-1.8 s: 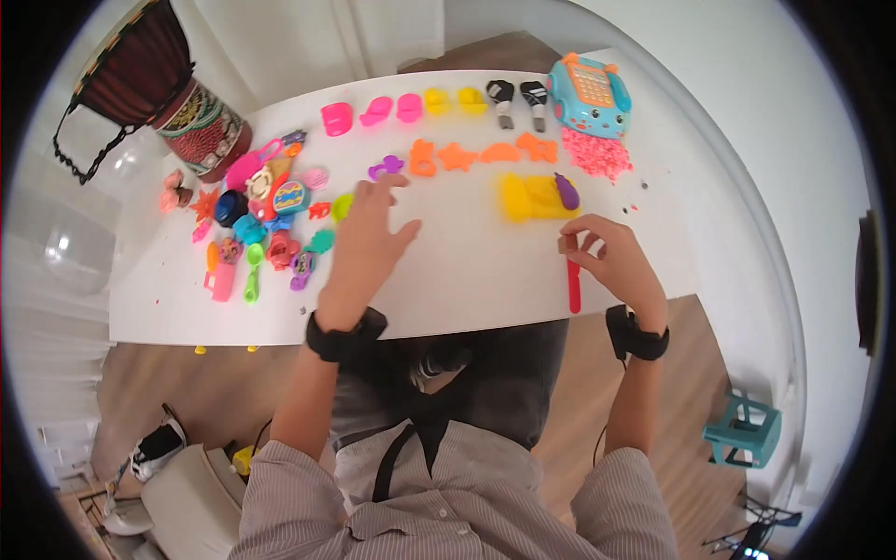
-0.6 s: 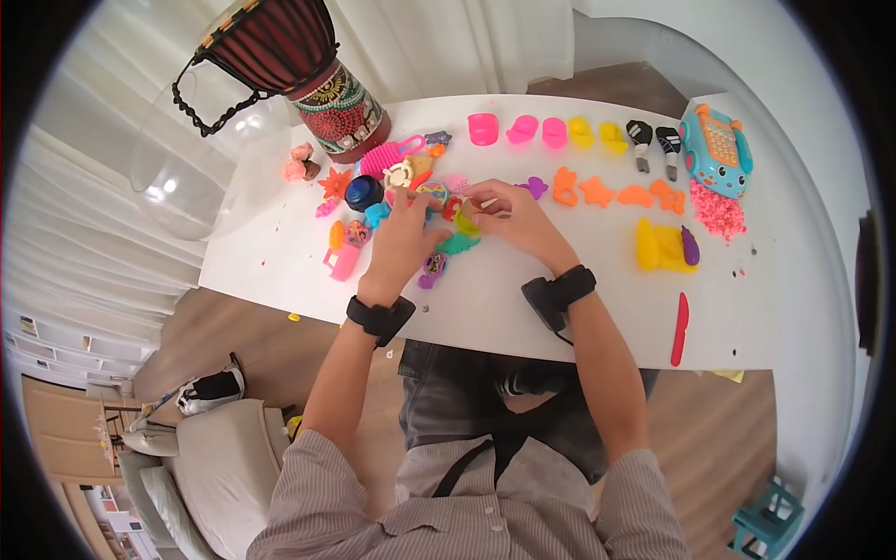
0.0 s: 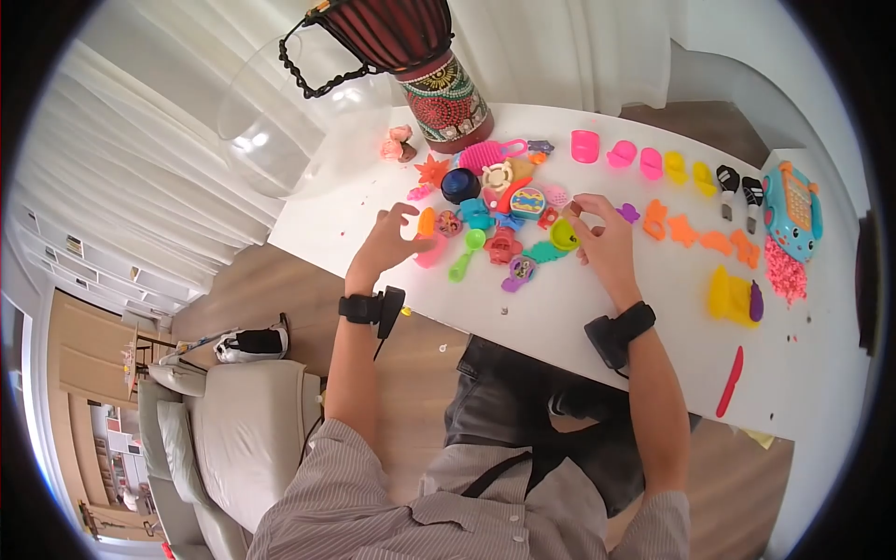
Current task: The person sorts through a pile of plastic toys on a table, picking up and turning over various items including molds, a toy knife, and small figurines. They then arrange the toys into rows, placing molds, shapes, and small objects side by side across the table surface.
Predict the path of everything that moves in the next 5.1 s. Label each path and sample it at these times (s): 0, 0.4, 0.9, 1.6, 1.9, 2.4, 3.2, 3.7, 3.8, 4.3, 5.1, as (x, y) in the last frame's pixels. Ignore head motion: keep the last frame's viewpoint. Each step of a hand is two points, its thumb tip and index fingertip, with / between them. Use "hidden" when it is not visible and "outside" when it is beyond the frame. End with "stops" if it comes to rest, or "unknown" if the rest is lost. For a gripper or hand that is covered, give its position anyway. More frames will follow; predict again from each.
pink rectangular toy: (431, 252) (423, 238) (384, 232) (400, 209) (416, 209) (412, 220) (411, 213) stops
orange oval toy: (426, 221) (426, 221) (426, 221) (426, 221) (426, 221) (426, 221) (417, 221) (561, 207) (568, 207) (669, 260) (680, 278)
left hand: (434, 241)/(416, 211) (429, 248)/(418, 228) (384, 220)/(384, 220) (401, 209)/(396, 195) (423, 217)/(420, 193) (432, 235)/(428, 215) (421, 204)/(426, 200) (559, 182)/(572, 186) (565, 184)/(579, 188) (514, 213)/(507, 186) (521, 203)/(527, 170)
right hand: (572, 218)/(576, 203) (579, 218)/(580, 207) (576, 225)/(576, 210) (574, 235)/(571, 216) (574, 234)/(571, 215) (576, 236)/(568, 216) (577, 233)/(571, 216) (580, 211)/(582, 200) (574, 217)/(577, 202) (654, 256)/(668, 246) (676, 272)/(682, 271)

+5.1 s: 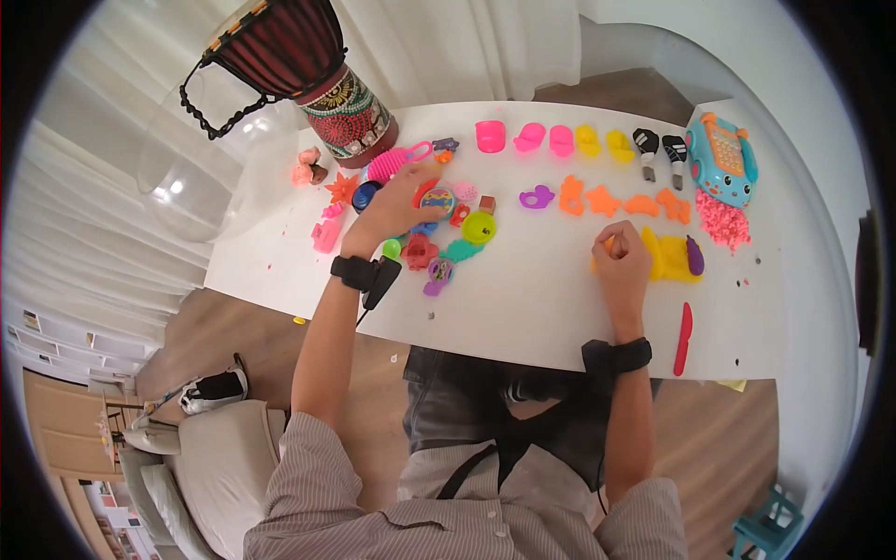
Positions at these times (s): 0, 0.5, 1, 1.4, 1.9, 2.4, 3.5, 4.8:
blue patterned egg-shaped tin: (437, 203) (419, 183) (530, 245) (478, 234) (472, 241) (478, 236) (495, 194) (482, 194)
light pink lollipop-shaped toy: (465, 190) (465, 190) (465, 190) (465, 190) (465, 190) (465, 190) hidden (459, 167)
left hand: (431, 206)/(432, 171) (426, 205)/(421, 166) (530, 264)/(534, 221) (479, 253)/(487, 220) (471, 258)/(480, 225) (478, 256)/(487, 223) (489, 213)/(498, 182) (459, 174)/(452, 158)

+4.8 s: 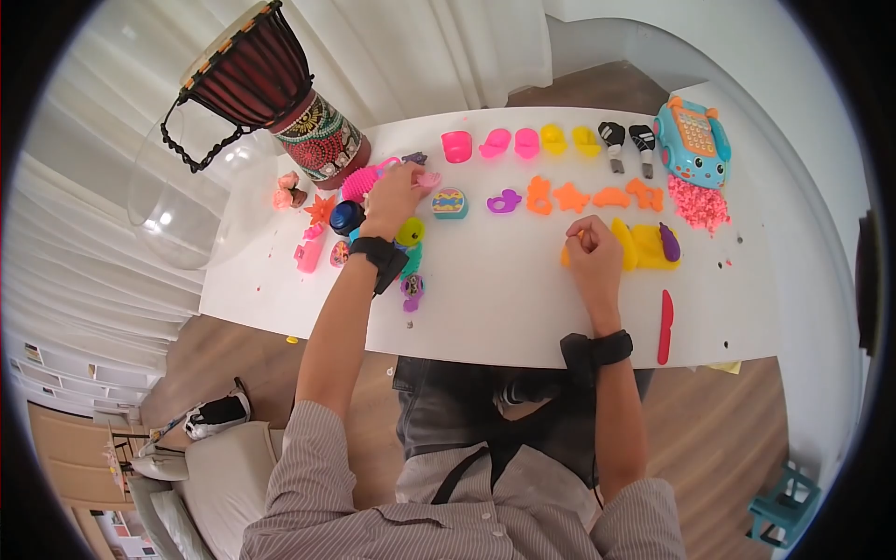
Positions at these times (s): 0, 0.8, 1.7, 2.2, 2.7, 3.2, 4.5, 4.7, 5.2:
light pink lollipop-shaped toy: (428, 179) (437, 195) (500, 245) (499, 244) (496, 245) (471, 252) (451, 243) stops
lime green cup: (410, 231) (410, 231) (410, 231) (410, 231) (410, 231) (410, 231) (410, 225) (412, 221) (499, 254)
left hand: (429, 187)/(421, 171) (423, 200)/(425, 204) (500, 261)/(486, 268) (501, 259)/(489, 267) (498, 262)/(484, 272) (474, 269)/(463, 275) (422, 235)/(403, 214) (418, 233)/(401, 207) (500, 268)/(494, 234)

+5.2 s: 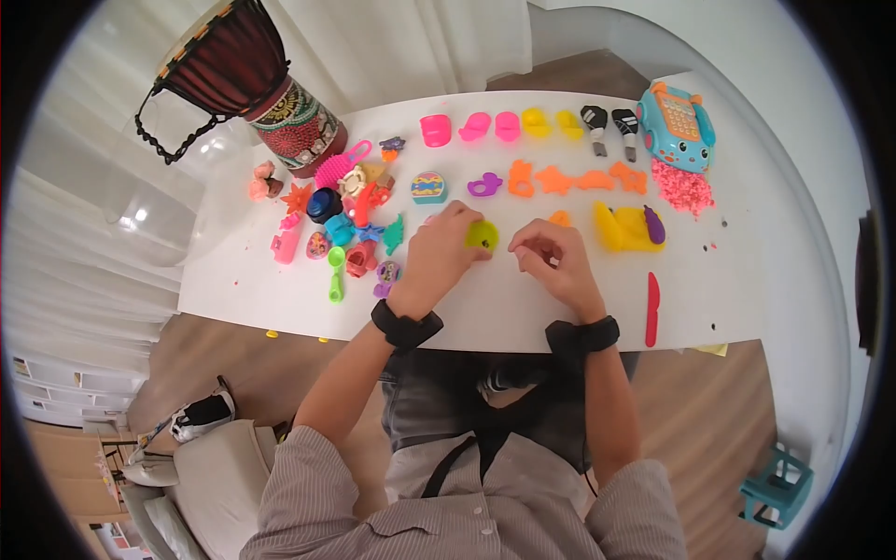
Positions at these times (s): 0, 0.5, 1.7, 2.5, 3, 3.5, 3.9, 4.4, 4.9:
teal toy dinosaur: (393, 234) (393, 234) (393, 234) (398, 227) (392, 216) (475, 280) (485, 282) (475, 260) (467, 249)
left hand: (482, 252)/(476, 218) (485, 257)/(474, 211) (402, 247)/(385, 212) (399, 247)/(394, 217) (397, 236)/(389, 203) (467, 294)/(475, 266) (478, 291)/(481, 275) (459, 256)/(462, 230) (448, 253)/(450, 229)
right hand: (520, 252)/(518, 250) (521, 251)/(518, 250) (498, 263)/(488, 249) (497, 271)/(487, 261) (495, 267)/(487, 263) (509, 256)/(501, 253) (509, 256)/(500, 256) (497, 264)/(487, 249) (492, 257)/(486, 237)

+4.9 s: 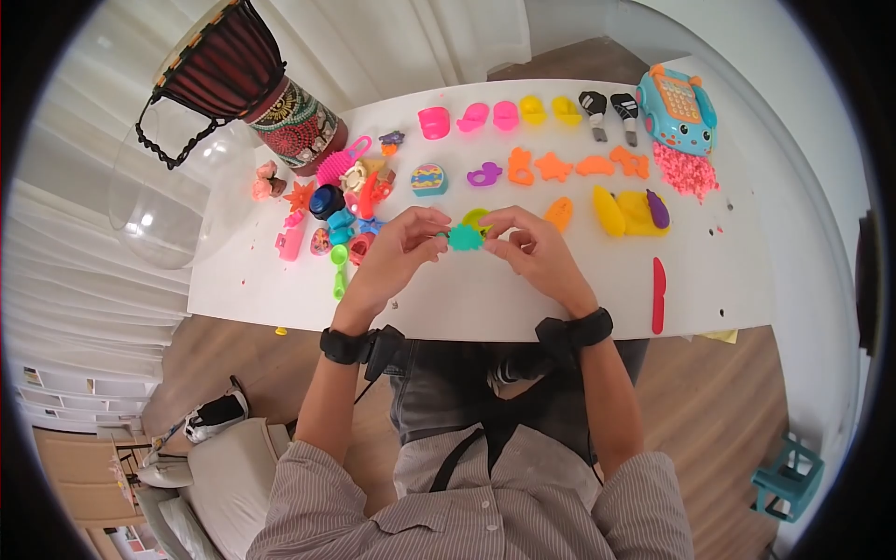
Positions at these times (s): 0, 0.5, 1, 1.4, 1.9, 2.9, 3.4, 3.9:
blue patterned egg-shaped tin: (428, 179) (428, 179) (409, 180) (398, 179) (398, 193) (535, 294) (610, 291) (607, 291)
teal toy dinosaur: (465, 238) (476, 214) (453, 182) (434, 184) (443, 181) stops
left hand: (447, 243)/(449, 219) (430, 193)/(427, 152) (413, 196)/(410, 163) (404, 195)/(398, 158) (407, 212)/(396, 175) (542, 307)/(542, 265) (609, 311)/(613, 270) (564, 305)/(565, 254)
right hand: (492, 245)/(485, 226) (499, 236)/(501, 223) (473, 194)/(476, 186) (457, 186)/(455, 177) (466, 175)/(462, 168) (504, 118)/(495, 99) (736, 125)/(727, 108) (734, 167)/(723, 159)

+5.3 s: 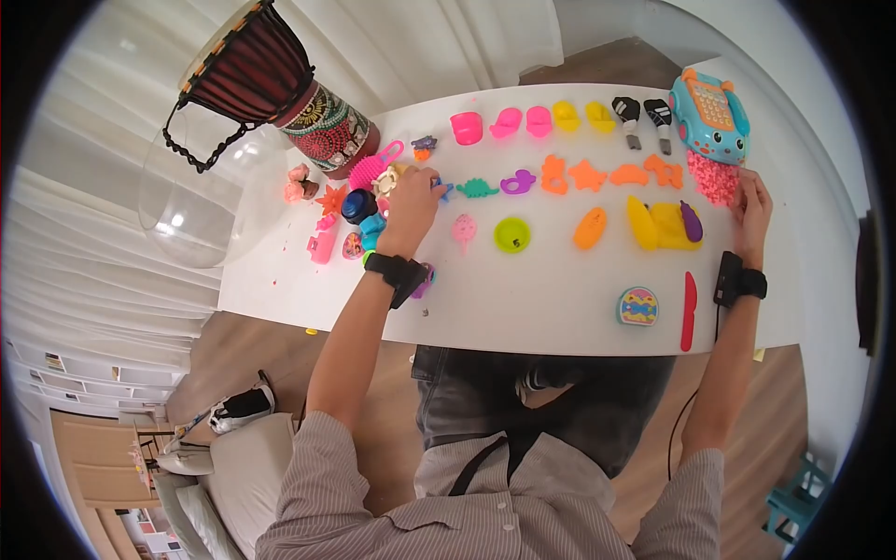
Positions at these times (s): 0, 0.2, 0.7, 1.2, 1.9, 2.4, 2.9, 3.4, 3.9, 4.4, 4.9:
light pink lollipop-shaped toy: (463, 228) (463, 228) (463, 228) (465, 235) (468, 246) (463, 264) (463, 264) (497, 261) (534, 258) (534, 229) (531, 231)
lime green cup: (512, 235) (512, 235) (512, 235) (512, 235) (512, 235) (512, 235) (512, 235) (501, 260) (534, 308) (523, 269) (497, 269)
blue starfish mold: (442, 189) (443, 189) (438, 191) (506, 198) (485, 236) (477, 225) stops
left hand: (443, 189)/(438, 179) (446, 184)/(439, 177) (438, 204)/(438, 182) (504, 212)/(506, 185) (483, 251)/(490, 225) (478, 242)/(481, 216) (482, 248)/(477, 211) (506, 284)/(504, 243) (535, 326)/(538, 280) (527, 291)/(539, 245) (502, 293)/(505, 250)

